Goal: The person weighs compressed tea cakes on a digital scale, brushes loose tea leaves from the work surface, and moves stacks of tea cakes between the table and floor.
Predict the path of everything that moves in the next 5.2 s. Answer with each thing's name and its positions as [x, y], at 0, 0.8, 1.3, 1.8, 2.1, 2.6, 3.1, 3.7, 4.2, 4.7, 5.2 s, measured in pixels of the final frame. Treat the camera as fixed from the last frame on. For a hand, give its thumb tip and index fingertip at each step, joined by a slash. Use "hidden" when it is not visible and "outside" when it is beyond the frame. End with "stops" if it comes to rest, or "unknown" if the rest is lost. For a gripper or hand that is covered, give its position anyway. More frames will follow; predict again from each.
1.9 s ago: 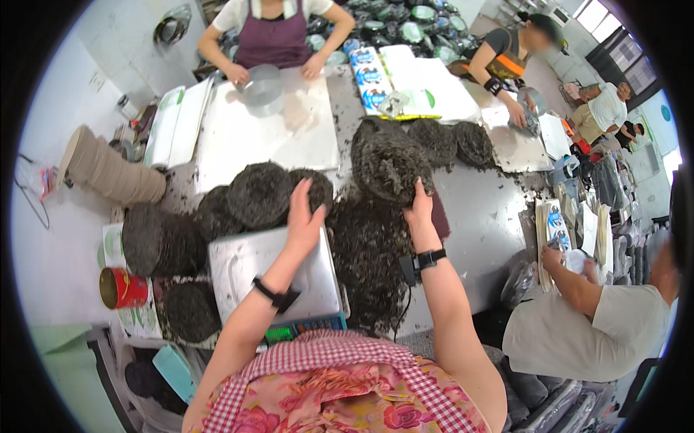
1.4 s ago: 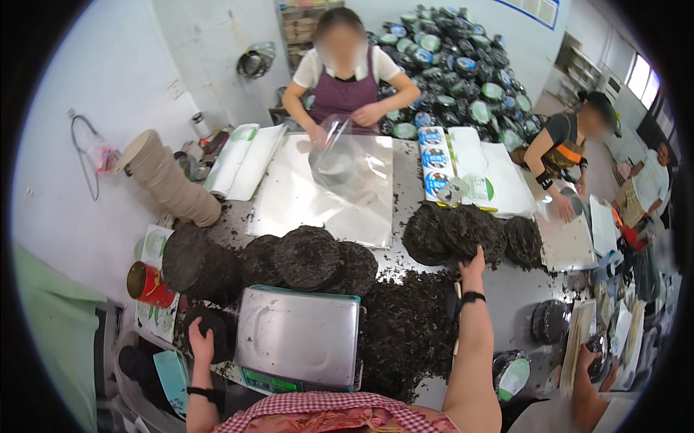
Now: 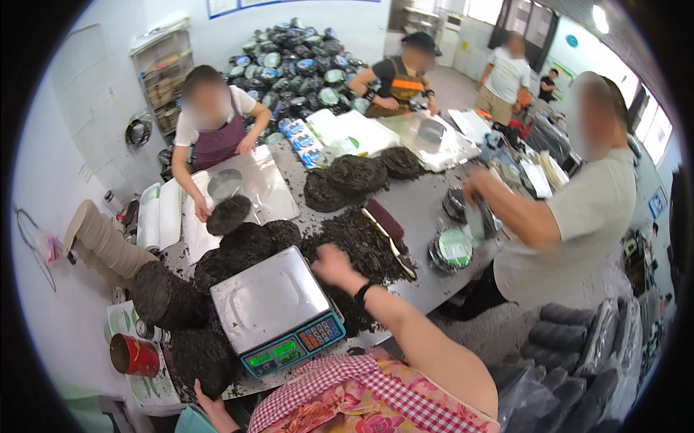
stack of dark round tea cakes: [204, 359] [350, 239] [354, 238] [340, 235] [273, 266] [272, 293] [272, 293] [272, 293] [272, 293] [269, 290] [295, 254]
dark round tea cake: hidden hidden hidden hidden [360, 240] [356, 253] [240, 253] [207, 308] [277, 283] [340, 245] hidden
left hand: [194, 380]/[199, 376] [350, 273]/[332, 240] [323, 241]/[322, 219] [342, 266]/[334, 241] [244, 284]/[232, 271] [254, 295]/[246, 281] [221, 276]/[217, 266] [194, 334]/[189, 328] [268, 290]/[253, 272] [274, 286]/[263, 271] [275, 269]/[264, 262]
right hand: [316, 265]/[324, 254] [362, 249]/[360, 242] [364, 244]/[365, 234] [345, 250]/[354, 242] [381, 251]/[382, 242] [380, 263]/[374, 261] [359, 283]/[358, 277] [368, 290]/[364, 286] [288, 266]/[288, 262] [345, 245]/[347, 239] [316, 260]/[335, 240]

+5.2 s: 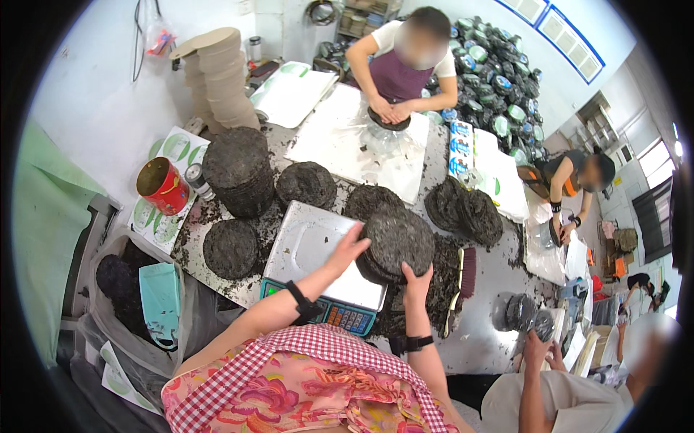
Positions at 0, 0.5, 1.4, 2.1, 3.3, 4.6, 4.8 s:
stack of dark round tea cakes: [395, 245] [350, 190] stops
stack of dark round tea cakes: [231, 248] [235, 249] [429, 260] [450, 280] [347, 254] stops
left hand: [367, 240]/[361, 223] [216, 254]/[198, 260] [401, 284]/[414, 268] [430, 286]/[446, 270] [237, 259]/[231, 246] [354, 231]/[346, 207] [335, 242]/[326, 212]
right hand: [404, 263]/[428, 258] [367, 202]/[385, 194] [449, 269]/[437, 253] [454, 287]/[450, 280] [415, 289]/[428, 286] [430, 277]/[439, 275] [404, 296]/[416, 289]

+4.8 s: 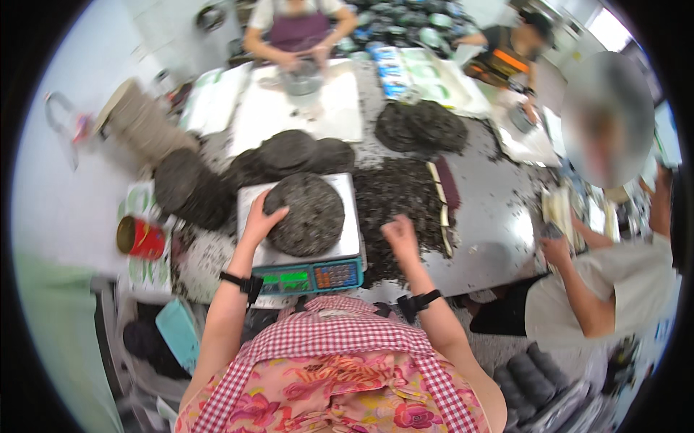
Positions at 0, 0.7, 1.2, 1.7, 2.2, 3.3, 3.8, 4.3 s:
stack of dark round tea cakes: [305, 214] [486, 169] [490, 146] stops
tall stack of dark tea cakes: [192, 189] [192, 189] [192, 189] [190, 186] [198, 200] [204, 244] stops
stack of dark round tea cakes: hidden hidden hidden hidden hidden [321, 191] [441, 205] [423, 199]
left hand: [289, 208]/[270, 186] [300, 209]/[300, 195] [204, 258]/[203, 260] [199, 228]/[207, 229] [197, 241]/[208, 232] [317, 228]/[297, 188] [410, 220]/[419, 195] [398, 204]/[399, 175]
right hand: [384, 229]/[397, 218] [498, 184]/[492, 188] [363, 207]/[359, 198] [208, 213]/[188, 188] [201, 221]/[185, 213] [361, 184]/[353, 176] [433, 210]/[430, 201] [443, 204]/[430, 199]

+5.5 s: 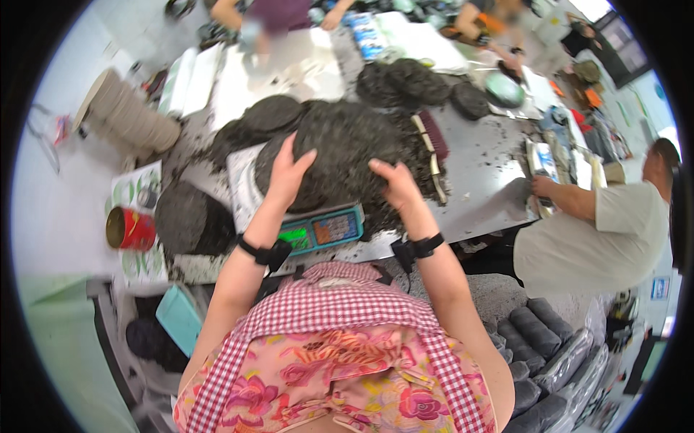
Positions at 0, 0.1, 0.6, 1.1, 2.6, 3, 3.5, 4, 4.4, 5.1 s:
stack of dark round tea cakes: [284, 179] [284, 179] [284, 179] [284, 179] [460, 113] [465, 88] stops
dark round tea cake: [345, 152] [318, 132] [164, 208] [196, 198] [308, 113] [304, 121] [302, 172] [295, 172] stops
stack of dark round tea cakes: hidden hidden hidden hidden hidden hidden hidden [189, 216] [185, 219] [431, 148]
left hand: [307, 152]/[300, 135] [282, 142]/[269, 128] [152, 240]/[146, 235] [179, 233]/[172, 228] [273, 142]/[275, 133] [266, 156]/[267, 148] [262, 196]/[246, 185] [182, 231]/[172, 245] [173, 233]/[169, 238] [422, 186]/[419, 164]
right hand: [379, 160]/[375, 154] [387, 152]/[383, 144] [397, 180]/[411, 171] [372, 191]/[375, 178] [472, 139]/[471, 139] [476, 132]/[477, 142] [443, 162]/[445, 157] [366, 186]/[365, 171] [326, 189]/[323, 174] [445, 155]/[434, 146]

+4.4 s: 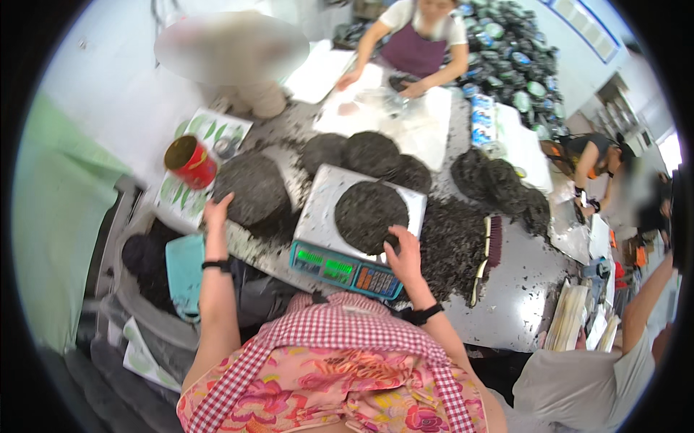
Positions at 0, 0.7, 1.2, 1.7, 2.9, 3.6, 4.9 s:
stack of dark round tea cakes: [249, 188] [490, 258] [489, 246] [440, 224] [375, 215] [375, 215] [425, 221]
left hand: [233, 193]/[225, 193] [467, 287]/[475, 268] [477, 258]/[490, 242] [423, 224]/[421, 197] [242, 201]/[222, 198] [232, 208]/[215, 198] [403, 223]/[391, 190]
right hand: [389, 245]/[395, 231] [498, 270]/[494, 258] [492, 258]/[490, 255] [433, 247]/[445, 235] [423, 301]/[424, 296] [445, 287]/[458, 290] [447, 241]/[448, 240]

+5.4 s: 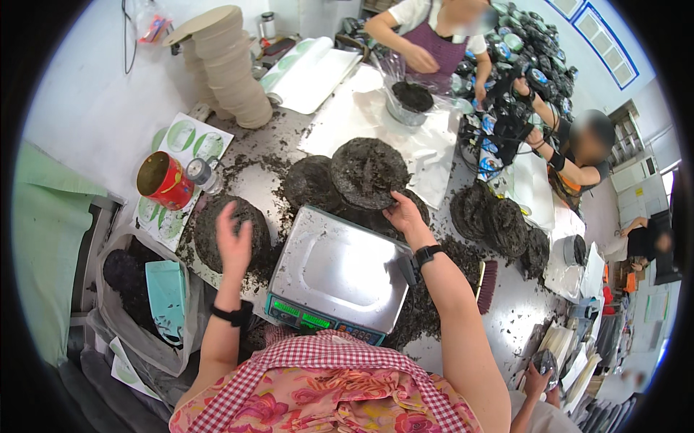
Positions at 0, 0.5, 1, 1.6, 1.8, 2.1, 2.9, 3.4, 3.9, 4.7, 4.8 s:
stack of dark round tea cakes: [369, 173] [359, 184] stops
stack of dark round tea cakes: hidden [228, 226] [236, 217] [442, 246] [475, 300] [479, 309] [457, 293] [365, 262] [360, 267] [369, 277] [366, 280]
left hand: [246, 224]/[232, 205] [215, 233]/[198, 232] [217, 228]/[200, 226] [418, 267]/[416, 238] [453, 327]/[462, 314] [468, 327]/[481, 317] [449, 285]/[459, 266] [335, 251]/[328, 224] [246, 262]/[235, 244] [342, 276]/[340, 255] [353, 284]/[354, 276]
right hand: [393, 192]/[390, 192] [334, 242]/[342, 219] [415, 272]/[434, 266] [462, 302]/[457, 290] [482, 313]/[475, 305] [480, 330]/[476, 319] [483, 322]/[476, 311] [429, 323]/[433, 319] [454, 295]/[468, 294] [381, 282]/[379, 269] [390, 273]/[389, 259]

